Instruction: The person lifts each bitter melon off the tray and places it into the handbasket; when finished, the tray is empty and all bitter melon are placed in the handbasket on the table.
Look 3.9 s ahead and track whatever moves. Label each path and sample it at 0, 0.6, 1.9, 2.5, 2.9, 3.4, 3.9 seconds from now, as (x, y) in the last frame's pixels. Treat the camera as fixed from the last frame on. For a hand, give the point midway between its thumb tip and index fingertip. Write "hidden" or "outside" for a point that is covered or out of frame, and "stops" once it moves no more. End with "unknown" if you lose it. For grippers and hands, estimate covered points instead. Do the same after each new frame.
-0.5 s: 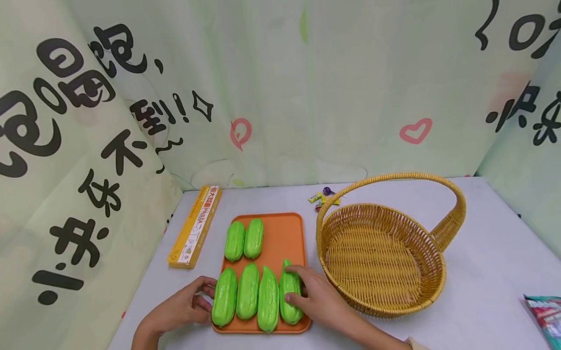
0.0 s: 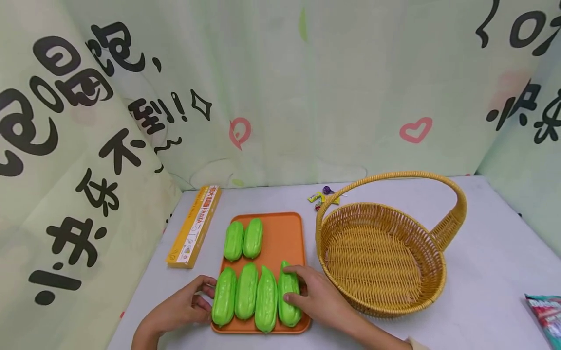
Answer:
green bitter melon: (289, 296) (289, 296) (349, 250) (343, 257) stops
right hand: (291, 279) (292, 279) (356, 234) (349, 242) (350, 242) (351, 242) (357, 239)

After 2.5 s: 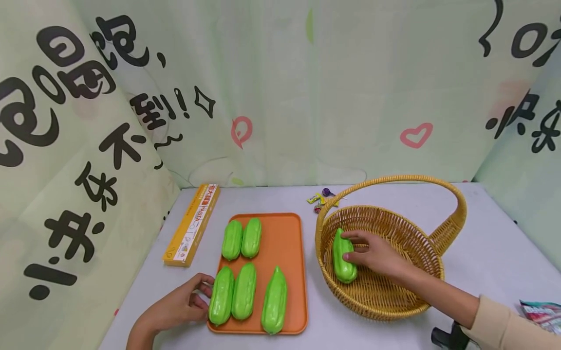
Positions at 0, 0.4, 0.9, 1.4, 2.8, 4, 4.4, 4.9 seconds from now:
green bitter melon: (274, 302) (274, 302) (274, 302) (274, 302) (273, 302) (290, 298) (336, 283) (370, 261)
right hand: (348, 244) (349, 244) (350, 244) (356, 242) (279, 287) (298, 283) (345, 271) (377, 249)

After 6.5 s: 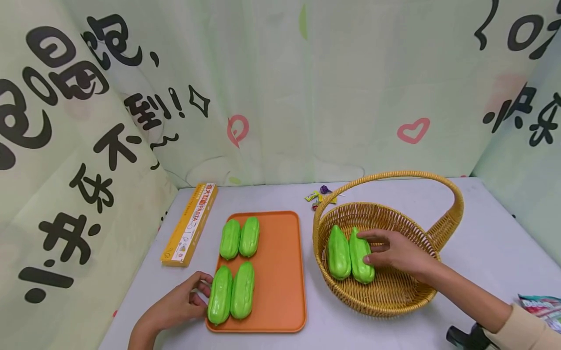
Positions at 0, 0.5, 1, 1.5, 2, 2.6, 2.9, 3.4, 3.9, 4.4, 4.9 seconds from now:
green bitter melon: (242, 290) (242, 290) (242, 290) (242, 290) (242, 290) (242, 290) (242, 291) (242, 291) (245, 294) (276, 302) (354, 274)
right hand: (365, 245) (367, 244) (364, 235) (307, 264) (266, 275) (253, 274) (250, 272) (248, 274) (252, 276) (285, 282) (361, 256)

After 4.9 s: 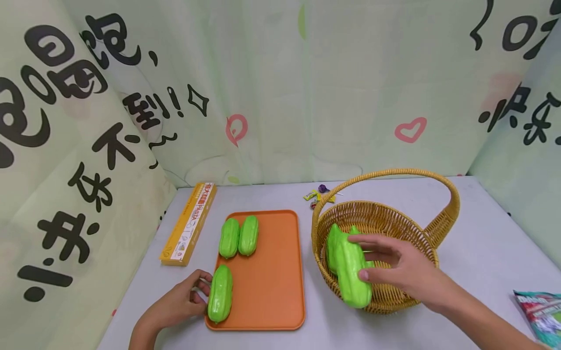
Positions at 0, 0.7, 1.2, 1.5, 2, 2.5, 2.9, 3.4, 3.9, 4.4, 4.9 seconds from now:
green bitter melon: (352, 271) (388, 250) (384, 254) (382, 252) (380, 252) (381, 253) stops
right hand: (359, 253) (391, 235) (385, 240) (383, 240) (381, 241) (381, 240) (381, 233) (327, 258) (259, 283) (244, 277) (233, 280)

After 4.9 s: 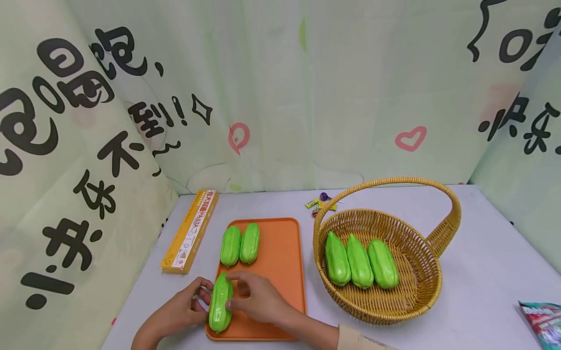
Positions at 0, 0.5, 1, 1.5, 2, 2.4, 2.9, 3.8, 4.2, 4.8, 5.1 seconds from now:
green bitter melon: (221, 303) (221, 303) (222, 304) (221, 305) (231, 304) (272, 302) (347, 277) (350, 255) stops
right hand: (234, 287) (231, 291) (229, 291) (230, 291) (241, 287) (283, 284) (356, 260) (356, 242) (357, 242) (355, 241) (320, 258)

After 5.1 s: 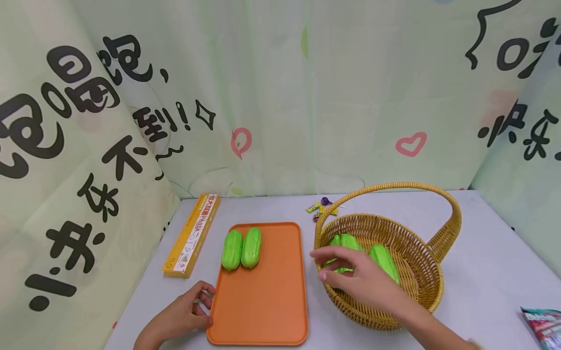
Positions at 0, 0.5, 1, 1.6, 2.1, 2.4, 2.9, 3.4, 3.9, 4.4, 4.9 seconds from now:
green bitter melon: (251, 248) (251, 248) (251, 248) (250, 248) (250, 249) (245, 247) (255, 261) (341, 280) (388, 261) (381, 259) (379, 259)
right hand: (321, 261) (264, 254) (259, 239) (259, 234) (259, 236) (253, 235) (265, 244) (351, 261) (399, 243) (387, 244) (384, 244)

